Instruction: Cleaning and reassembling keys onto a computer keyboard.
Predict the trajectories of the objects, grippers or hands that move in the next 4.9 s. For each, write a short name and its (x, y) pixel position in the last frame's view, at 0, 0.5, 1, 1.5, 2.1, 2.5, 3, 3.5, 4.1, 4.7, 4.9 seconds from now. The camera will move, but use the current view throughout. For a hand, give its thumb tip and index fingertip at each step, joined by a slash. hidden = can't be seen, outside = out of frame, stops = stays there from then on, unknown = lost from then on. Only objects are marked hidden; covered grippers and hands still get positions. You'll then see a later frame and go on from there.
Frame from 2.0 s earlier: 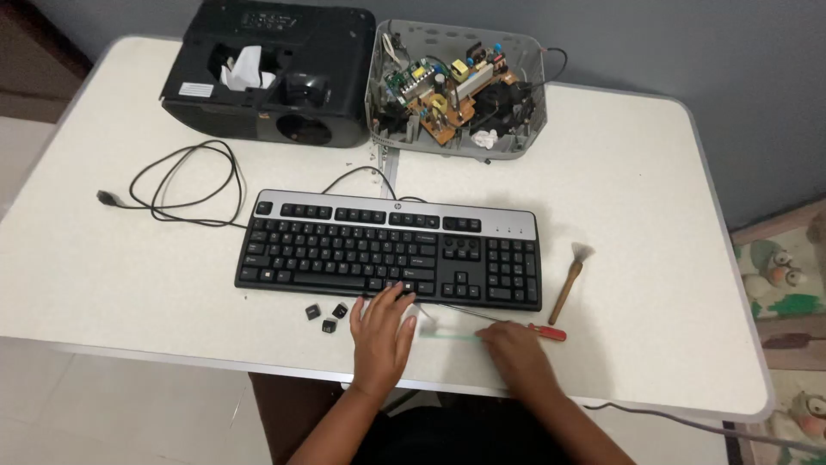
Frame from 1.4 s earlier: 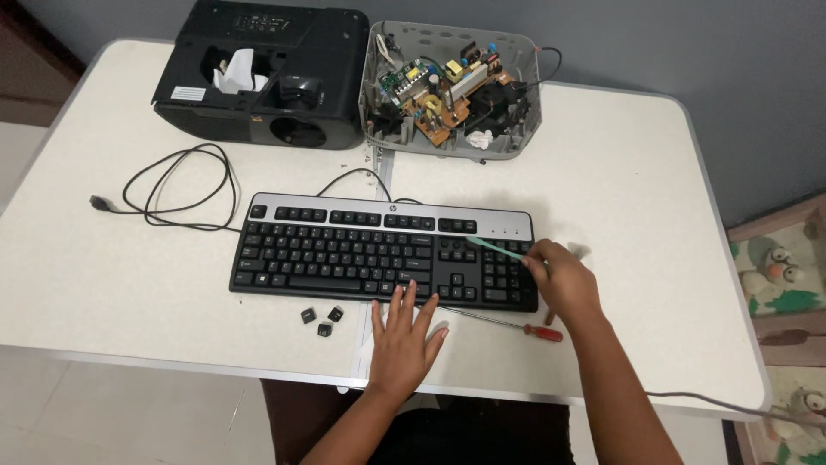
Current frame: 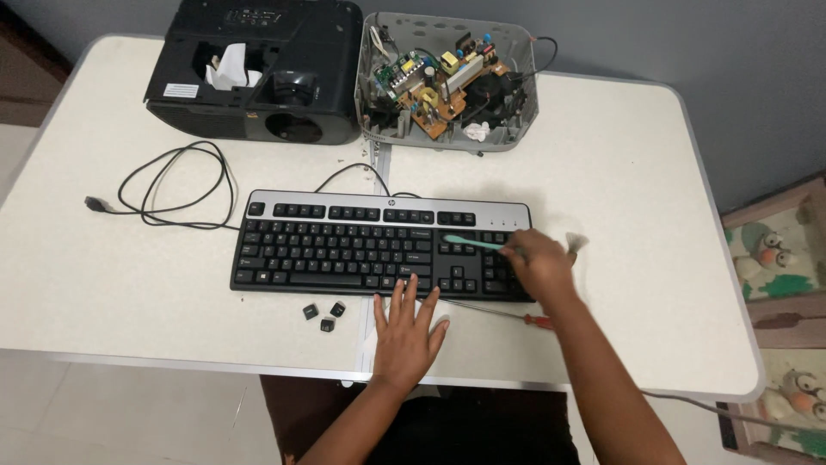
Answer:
green toothbrush: (488, 245) (490, 236) (490, 231) (483, 236) (503, 243) (497, 241) (495, 231) (484, 229) (499, 245) (497, 230) (479, 244)
right hand: (506, 250)/(508, 253) (511, 241)/(512, 241) (510, 234)/(514, 237) (502, 238)/(510, 244) (520, 243)/(528, 250) (516, 244)/(523, 250) (514, 238)/(517, 241) (500, 233)/(507, 239) (516, 247)/(524, 252) (517, 237)/(522, 242) (494, 244)/(503, 253)

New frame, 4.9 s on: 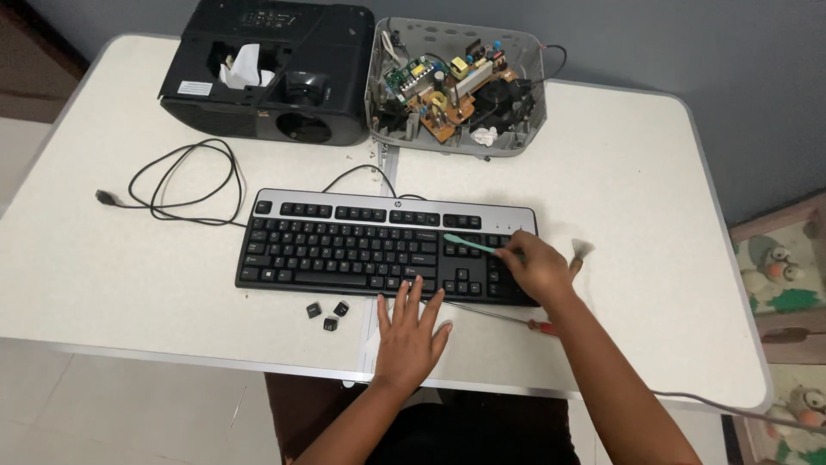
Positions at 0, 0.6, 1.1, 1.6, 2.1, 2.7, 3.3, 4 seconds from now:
green toothbrush: (484, 248) (491, 241) (502, 241) (509, 245) (495, 238) (483, 251) (506, 243) (482, 247)
right hand: (500, 249)/(508, 258) (505, 242)/(516, 252) (521, 242)/(530, 252) (528, 252)/(535, 253) (514, 240)/(521, 243) (500, 255)/(507, 256) (529, 248)/(533, 249) (502, 250)/(508, 251)

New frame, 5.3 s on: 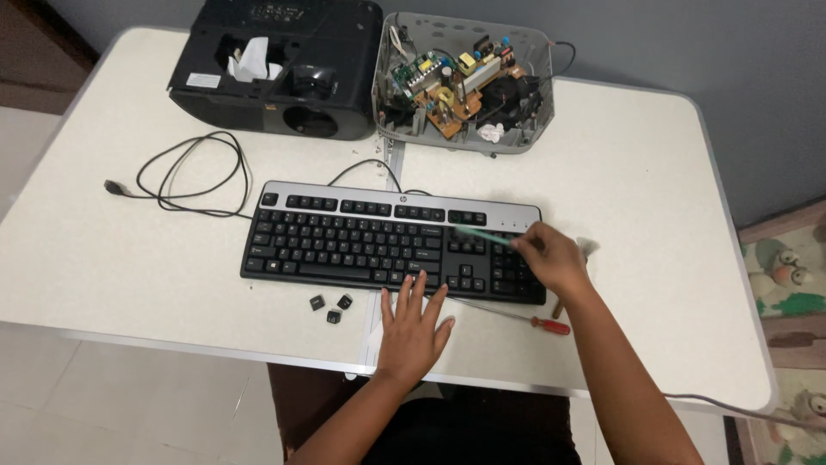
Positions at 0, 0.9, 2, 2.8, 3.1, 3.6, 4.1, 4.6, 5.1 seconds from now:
green toothbrush: (496, 239) (499, 244) (508, 240) (500, 238) (503, 240) (497, 251) (492, 317) (477, 333) (480, 339)
left hand: (451, 320)/(445, 288) (450, 319)/(447, 289) (449, 319)/(445, 288) (449, 319)/(446, 287) (449, 320)/(445, 288) (449, 319)/(446, 288) (433, 330)/(448, 298) (315, 320)/(308, 296) (329, 310)/(309, 285)
right hand: (516, 244)/(521, 246) (516, 244)/(524, 252) (525, 241)/(534, 251) (519, 242)/(527, 249) (522, 242)/(529, 252) (519, 254)/(527, 263) (512, 328)/(513, 320) (494, 343)/(495, 335) (501, 342)/(498, 333)

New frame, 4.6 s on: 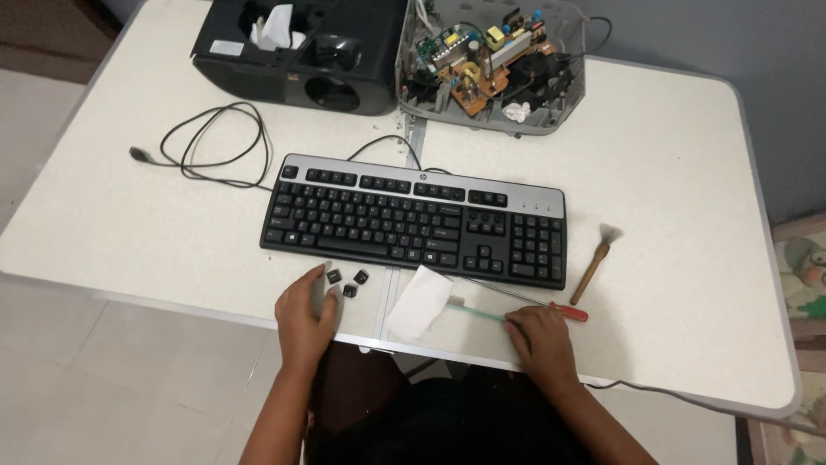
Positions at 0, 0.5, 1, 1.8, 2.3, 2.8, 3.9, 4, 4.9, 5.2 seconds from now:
green toothbrush: (490, 315) (493, 320) (493, 316) (516, 294) (486, 316) (481, 313) (488, 308) (479, 314) (490, 302) (484, 309)
black keycap: (333, 276) (337, 272) (465, 268) (444, 279) (452, 289) stops
left hand: (330, 293)/(324, 269) (344, 284)/(325, 258) (461, 281)/(463, 245) (438, 287)/(442, 264) (449, 296)/(453, 272) (446, 290)/(449, 268) (454, 296)/(447, 273) (456, 297)/(451, 275) (444, 290)/(446, 274) (449, 294)/(448, 277)
right hand: (507, 326)/(508, 318) (514, 325)/(511, 316) (481, 282)/(479, 261) (536, 318)/(528, 304) (515, 336)/(495, 320) (496, 342)/(486, 321) (504, 341)/(495, 324) (495, 344)/(487, 330) (510, 332)/(502, 306) (503, 338)/(494, 313)

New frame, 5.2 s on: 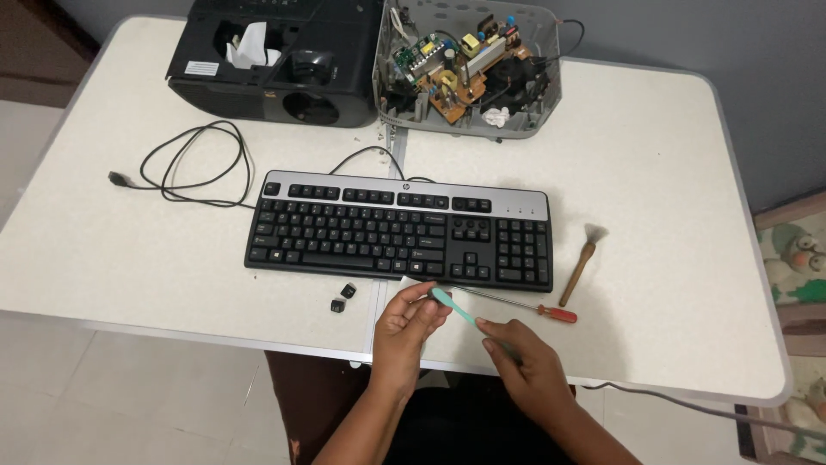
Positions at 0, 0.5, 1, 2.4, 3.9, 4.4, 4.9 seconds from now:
green toothbrush: (469, 318) (484, 307) (486, 308) (475, 315) (480, 312) stops
black keycap: (434, 294) (434, 295) (437, 295) (457, 301) (457, 217) (456, 217) (455, 225)
left hand: (433, 304)/(432, 287) (429, 301)/(434, 286) (442, 309)/(430, 285) (449, 313)/(449, 291) (448, 302)/(448, 277) (447, 301)/(448, 277) (407, 290)/(413, 272)
right hand: (489, 345)/(479, 321) (502, 339)/(494, 316) (502, 334)/(494, 312) (462, 316)/(461, 292) (442, 256)/(456, 216) (444, 251)/(455, 219) (495, 331)/(487, 313)

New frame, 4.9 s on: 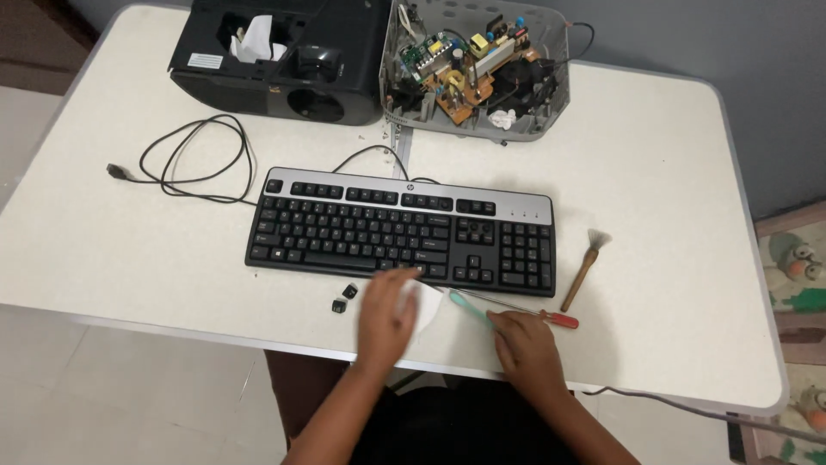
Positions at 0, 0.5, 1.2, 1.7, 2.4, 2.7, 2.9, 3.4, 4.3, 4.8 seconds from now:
green toothbrush: (485, 318) (484, 318) (465, 328) (466, 318) (479, 306) (478, 310) (477, 317) (486, 310) stops
black keycap: (338, 306) (338, 307) (427, 303) (431, 300) (428, 292) (438, 299) (437, 298) (442, 300) (439, 294) (437, 292)
left hand: (412, 290)/(418, 272) (349, 311)/(335, 291) (431, 314)/(427, 291) (432, 313)/(430, 288) (423, 295)/(426, 280) (432, 300)/(435, 287) (435, 304)/(434, 288) (449, 314)/(432, 273) (440, 303)/(437, 283) (436, 300)/(434, 283)
right hand: (498, 333)/(491, 315) (494, 332)/(490, 311) (481, 344)/(467, 324) (486, 338)/(472, 312) (497, 330)/(481, 306) (498, 327)/(483, 308) (500, 333)/(483, 316) (511, 330)/(493, 310) stops

